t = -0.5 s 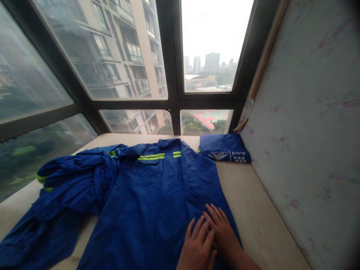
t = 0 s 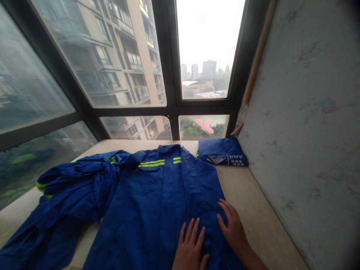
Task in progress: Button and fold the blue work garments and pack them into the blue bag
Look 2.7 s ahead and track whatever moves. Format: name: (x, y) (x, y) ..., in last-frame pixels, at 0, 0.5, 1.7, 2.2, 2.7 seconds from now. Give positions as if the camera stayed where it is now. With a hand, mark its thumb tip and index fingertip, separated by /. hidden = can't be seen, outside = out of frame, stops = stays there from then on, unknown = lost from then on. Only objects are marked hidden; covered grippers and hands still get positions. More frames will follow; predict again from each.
blue work jacket with reflective stripes: (163, 206) (168, 203) (184, 197) stops
left hand: (205, 256)/(207, 228) (204, 252)/(205, 227) (133, 192)/(128, 189) (127, 165)/(126, 165) (158, 198)/(162, 184)
right hand: (219, 215)/(218, 202) (210, 166)/(210, 165) (193, 189)/(187, 183) (194, 187)/(188, 186) (194, 187)/(188, 187)

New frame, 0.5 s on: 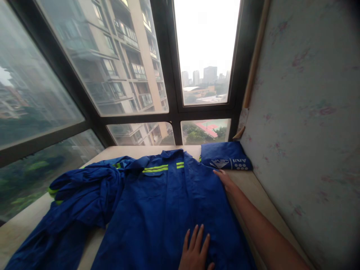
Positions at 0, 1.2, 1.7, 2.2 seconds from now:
blue work jacket with reflective stripes: (172, 208) (188, 203) stops
left hand: (210, 262)/(210, 234) (137, 198)/(132, 195) (132, 170)/(131, 171) (162, 203)/(165, 189)
right hand: (213, 171)/(214, 170) (196, 194)/(191, 188) (198, 193)/(192, 192) (197, 193)/(192, 192)

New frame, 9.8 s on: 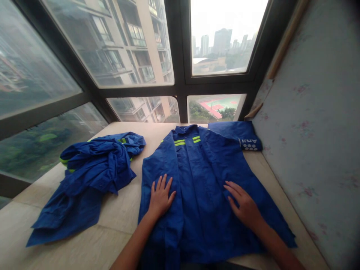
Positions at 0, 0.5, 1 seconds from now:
left hand: (173, 191)/(172, 178) (168, 183)/(168, 172) (259, 253)/(270, 244)
right hand: (230, 198)/(223, 187) (231, 200)/(227, 189) (265, 210)/(264, 200)

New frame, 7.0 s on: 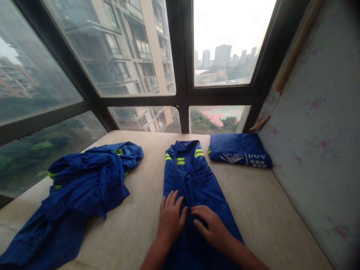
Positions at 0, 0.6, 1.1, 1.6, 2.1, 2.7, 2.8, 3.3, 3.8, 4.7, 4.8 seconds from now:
blue work jacket with reflective stripes: (194, 202) (193, 188) (193, 187) (194, 188) (193, 188) (192, 194) (193, 200) (193, 207) (193, 210) (198, 218) (197, 217)
left hand: (184, 209)/(184, 198) (201, 181)/(199, 169) (202, 180)/(199, 169) unknown
right hand: (196, 225)/(190, 215) (195, 151)/(194, 152) (192, 144)/(189, 144) (196, 153)/(193, 152) (194, 150)/(196, 146) (213, 232)/(204, 220) (212, 239)/(202, 224) (204, 219)/(197, 207) (212, 263)/(201, 240) outside outside

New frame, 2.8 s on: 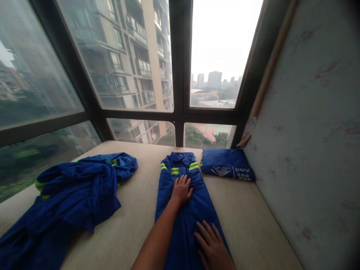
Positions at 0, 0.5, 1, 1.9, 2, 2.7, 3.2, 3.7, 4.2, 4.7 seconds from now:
blue work jacket with reflective stripes: (186, 210) (185, 217) (185, 219) (189, 227) (189, 227) (184, 206) (184, 207) (185, 210) (186, 211) (191, 250)
left hand: (193, 189)/(193, 178) (177, 232)/(182, 217) (181, 238)/(186, 219) (180, 236)/(189, 216) (183, 243)/(192, 222) (160, 208)/(165, 209) (162, 216)/(159, 210) (167, 207)/(167, 194) (173, 208)/(174, 195) (173, 248)/(175, 225)
right hand: (202, 250)/(193, 234) (195, 230)/(189, 217) outside/(192, 249) outside outside (189, 178)/(189, 172) (211, 203)/(211, 193) (204, 200)/(198, 191) (198, 201)/(194, 191) (208, 239)/(201, 221)

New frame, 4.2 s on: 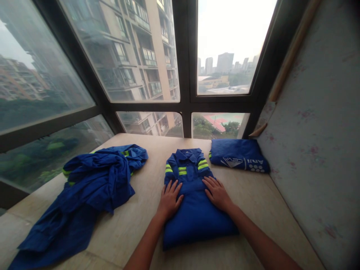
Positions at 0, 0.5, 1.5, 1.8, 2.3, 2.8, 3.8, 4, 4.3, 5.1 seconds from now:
blue work jacket with reflective stripes: (194, 200) (200, 232) (200, 231) (200, 229) (200, 225) (190, 193) (196, 220) (198, 221) (214, 199) (236, 151)
left hand: (182, 196)/(182, 184) (183, 232)/(184, 212) (162, 245)/(178, 240) (161, 243)/(176, 239) (161, 243)/(179, 238) (166, 205)/(166, 204) unknown
right hand: (206, 190)/(202, 181) (216, 226)/(210, 209) (237, 232)/(224, 228) (236, 232)/(224, 229) (231, 230)/(223, 227) (225, 189)/(220, 188) (230, 223)/(228, 221) (235, 235)/(234, 228) (255, 201)/(255, 195) (249, 186)/(248, 179)

